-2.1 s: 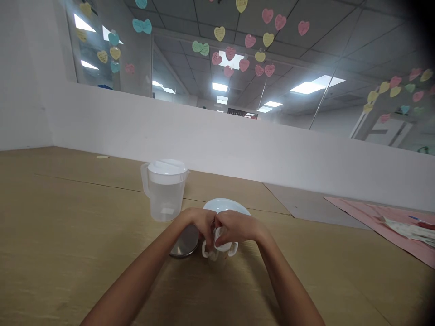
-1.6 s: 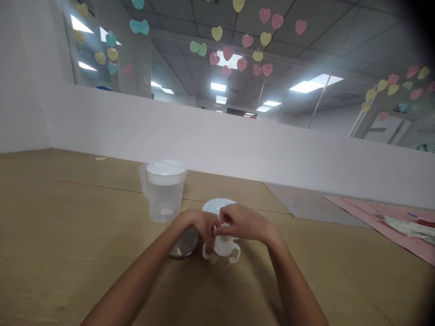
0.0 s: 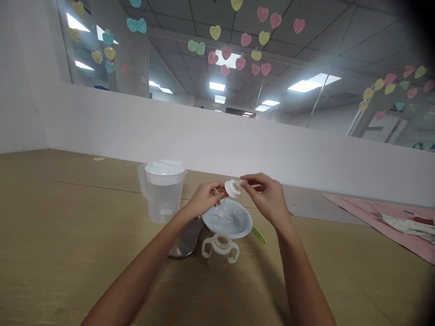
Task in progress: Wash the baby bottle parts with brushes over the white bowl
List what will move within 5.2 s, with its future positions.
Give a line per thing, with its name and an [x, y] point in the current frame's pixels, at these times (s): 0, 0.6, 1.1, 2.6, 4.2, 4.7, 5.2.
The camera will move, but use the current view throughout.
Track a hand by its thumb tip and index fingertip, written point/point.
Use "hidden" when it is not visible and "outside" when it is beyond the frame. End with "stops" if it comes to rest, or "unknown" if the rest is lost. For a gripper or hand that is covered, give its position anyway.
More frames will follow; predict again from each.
white bottle collar ring: [232, 188] [249, 182] [235, 191] [215, 216] [218, 220] stops
clear silicone nipple: [238, 185] [253, 180] [240, 187] [231, 218] [230, 227] stops
thin bottle straw with white weight: [222, 203] [221, 214] [229, 212] hidden hidden hidden hidden
translucent pitcher with white lid: [164, 191] [164, 191] [164, 191] [164, 191] [176, 189] [186, 176] [186, 176]
left hand: [230, 194]/[227, 194] [216, 212]/[214, 213] [232, 203]/[231, 182] [213, 221]/[213, 214] [174, 168]/[170, 160] [194, 176]/[190, 156] [195, 176]/[193, 156]
right hand: [245, 182]/[241, 179] [260, 176]/[259, 173] [243, 182]/[242, 180] [236, 224]/[235, 220] [316, 199]/[323, 205] unknown

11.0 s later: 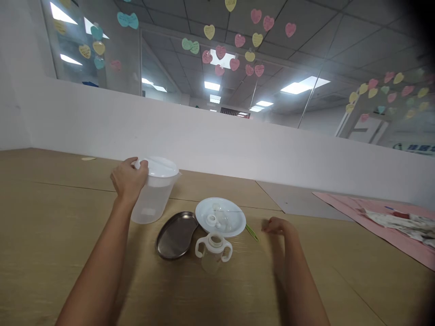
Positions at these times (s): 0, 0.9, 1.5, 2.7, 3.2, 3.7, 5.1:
thin bottle straw with white weight: hidden [217, 209] [224, 207] [219, 185] hidden hidden [189, 221]
yellow sponge brush with green handle: [249, 230] [249, 217] [256, 201] [239, 184] [233, 184] [232, 186] [248, 200]
left hand: [142, 163]/[137, 159] [223, 197]/[222, 203] [223, 204]/[221, 207] [216, 178]/[217, 189] unknown
right hand: [266, 231]/[268, 229] [256, 223]/[257, 226] [268, 206]/[267, 209] [258, 192]/[263, 204] [252, 191]/[248, 193] [252, 193]/[246, 193] [261, 204]/[260, 207]

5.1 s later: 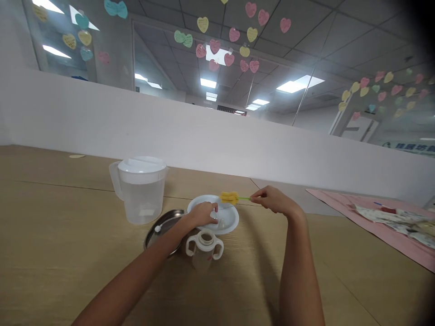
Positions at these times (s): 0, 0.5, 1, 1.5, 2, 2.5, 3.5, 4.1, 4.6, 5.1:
clear plastic bottle cap: [214, 215] [213, 187] [209, 182] [215, 176] [220, 182] [220, 181] [224, 182] [222, 182] [222, 183] [224, 186]
yellow sponge brush with green handle: [241, 197] [236, 188] [228, 186] [234, 180] [237, 186] [237, 183] [242, 184] [239, 185] [238, 187] [245, 188]
left hand: [218, 222]/[218, 213] [212, 197]/[217, 177] [204, 176]/[208, 169] [212, 179]/[212, 167] [217, 191]/[220, 172] [218, 192]/[221, 173] [222, 196]/[225, 173] [221, 195]/[225, 172] [222, 196]/[224, 173] [221, 200]/[226, 175]
right hand: [253, 201]/[252, 204] [250, 193]/[247, 193] [249, 190]/[245, 190] [254, 186]/[251, 187] [258, 192]/[251, 191] [256, 187]/[252, 190] [261, 187]/[259, 192] [256, 188]/[257, 196] [256, 191]/[251, 195] [265, 191]/[259, 194]

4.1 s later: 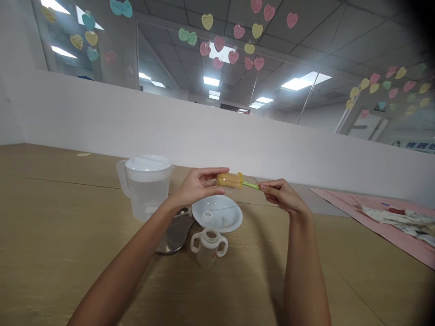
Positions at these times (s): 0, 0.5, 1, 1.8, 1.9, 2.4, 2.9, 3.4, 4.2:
right hand: [261, 186]/[262, 194] [260, 189]/[256, 194] [270, 189]/[263, 192] [261, 187]/[261, 194] [259, 189]/[259, 197] [259, 185]/[259, 192] [258, 190]/[254, 194] [256, 185]/[256, 191] [255, 192]/[249, 196]

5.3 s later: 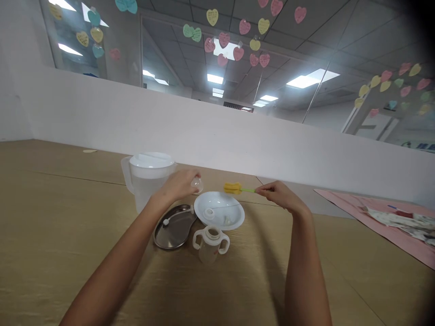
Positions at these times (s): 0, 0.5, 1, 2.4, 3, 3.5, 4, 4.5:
clear silicone nipple: [228, 220] [228, 220] [227, 219] [214, 171] [219, 169] [212, 167] [216, 163] [215, 162]
clear plastic bottle cap: [196, 185] hidden hidden [186, 223] stops
yellow sponge brush with green handle: [243, 189] [243, 191] [244, 190] [239, 177] [242, 177] [247, 169] [252, 164] [248, 167]
right hand: [256, 192]/[257, 197] [255, 194]/[254, 197] [256, 192]/[256, 195] [256, 182]/[254, 186] [263, 184]/[260, 190] [266, 179]/[260, 182] [270, 176]/[265, 179] [262, 179]/[258, 183]

